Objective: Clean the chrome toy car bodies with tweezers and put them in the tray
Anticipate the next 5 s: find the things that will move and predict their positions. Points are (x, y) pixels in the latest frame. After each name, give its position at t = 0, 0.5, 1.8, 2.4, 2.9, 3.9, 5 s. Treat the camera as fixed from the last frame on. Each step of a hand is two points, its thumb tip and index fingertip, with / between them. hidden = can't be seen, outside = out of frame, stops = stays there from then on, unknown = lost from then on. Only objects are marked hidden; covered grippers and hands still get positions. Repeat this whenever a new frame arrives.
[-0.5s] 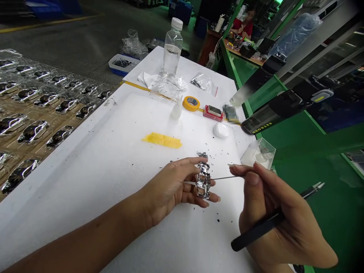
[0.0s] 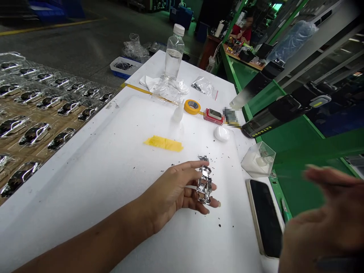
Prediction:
black tweezers: (304, 191) (319, 173) (230, 217) (252, 225) (264, 238) (259, 232) (294, 241)
chrome toy car body: (204, 185) (207, 183) (213, 176) (219, 197) (212, 187) (184, 172) (222, 187)
left hand: (206, 171)/(207, 165) (207, 171)/(209, 162) (214, 183)/(223, 173) (208, 189)/(225, 148) (207, 177)/(205, 149) (197, 168)/(203, 175) (237, 215)/(247, 214)

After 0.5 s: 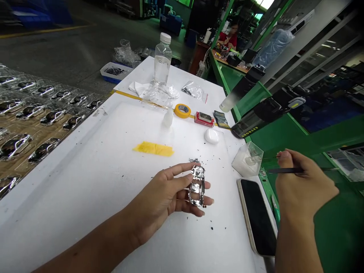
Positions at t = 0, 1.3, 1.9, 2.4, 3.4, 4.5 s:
black tweezers: (300, 170) (218, 221) (237, 227) (249, 240) (249, 233) (278, 239)
chrome toy car body: (197, 187) (201, 180) (206, 201) (200, 191) (174, 178) (209, 191)
left hand: (196, 175)/(199, 166) (203, 187)/(211, 176) (196, 193)/(208, 153) (196, 182)/(193, 153) (186, 173)/(193, 179) (223, 218)/(233, 217)
right hand: (290, 153)/(291, 149) (203, 191)/(201, 192) (208, 201)/(208, 184) (212, 213)/(217, 199) (218, 213)/(219, 212) (243, 220)/(246, 231)

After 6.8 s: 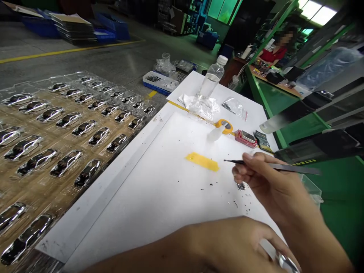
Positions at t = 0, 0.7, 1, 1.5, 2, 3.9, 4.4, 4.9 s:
black tweezers: (272, 166) (351, 269) (342, 262) (332, 258) (331, 262) hidden outside outside
chrome toy car body: (283, 260) (245, 187) (244, 186) (243, 185) (244, 183) (247, 203) (248, 203) (266, 200)
thin metal needle: hidden hidden hidden hidden hidden hidden (306, 218) (325, 214)
left hand: outside (250, 183)/(238, 169) (249, 181)/(237, 167) (249, 181)/(237, 165) (248, 180)/(238, 163) (251, 188)/(237, 203) (252, 184)/(243, 203) (273, 193)/(261, 201)
right hand: (244, 155)/(250, 170) (285, 218)/(289, 229) (281, 216)/(284, 225) (275, 218)/(281, 223) (279, 219)/(285, 229) unknown

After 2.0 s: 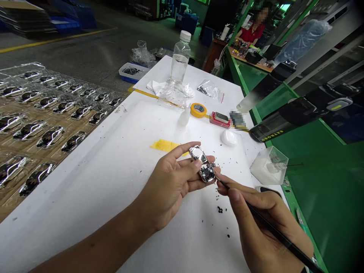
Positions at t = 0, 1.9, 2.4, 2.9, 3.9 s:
black tweezers: (267, 224) hidden (317, 244) outside (294, 231)
chrome toy car body: (202, 164) (207, 183) (207, 183) (216, 176) (216, 169)
thin metal needle: hidden hidden (249, 187) (265, 179) (302, 162)
left hand: (203, 160)/(199, 144) (209, 167)/(198, 184) (210, 163)/(203, 184) (220, 168)/(213, 179) (225, 166)/(214, 144)

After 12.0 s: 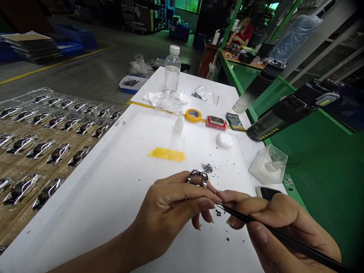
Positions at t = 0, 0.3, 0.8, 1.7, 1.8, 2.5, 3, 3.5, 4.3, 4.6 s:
black tweezers: (279, 234) (278, 231) (276, 225) (263, 219) (263, 220) (183, 155) (175, 155) (174, 155) (252, 211) (246, 219)
chrome toy car body: (197, 179) (198, 179) (197, 178) (192, 179) (192, 179) (198, 213) (202, 209) (196, 209) (191, 187) (191, 189)
left hand: (213, 201)/(228, 203) (212, 199)/(227, 201) (213, 201)/(227, 198) (211, 201)/(212, 191) (211, 201)/(213, 193) (211, 220)/(215, 225) (208, 215)/(204, 225) (208, 213)/(205, 236) (195, 168)/(208, 179) (198, 170)/(205, 188)
right hand: (250, 227)/(261, 229) (261, 234)/(253, 213) (244, 208)/(254, 218) (237, 203)/(243, 214) (235, 204)/(242, 215) (158, 152)/(168, 160) (154, 153)/(163, 161) (154, 154)/(163, 161) (221, 198)/(230, 203) (216, 200)/(222, 205)

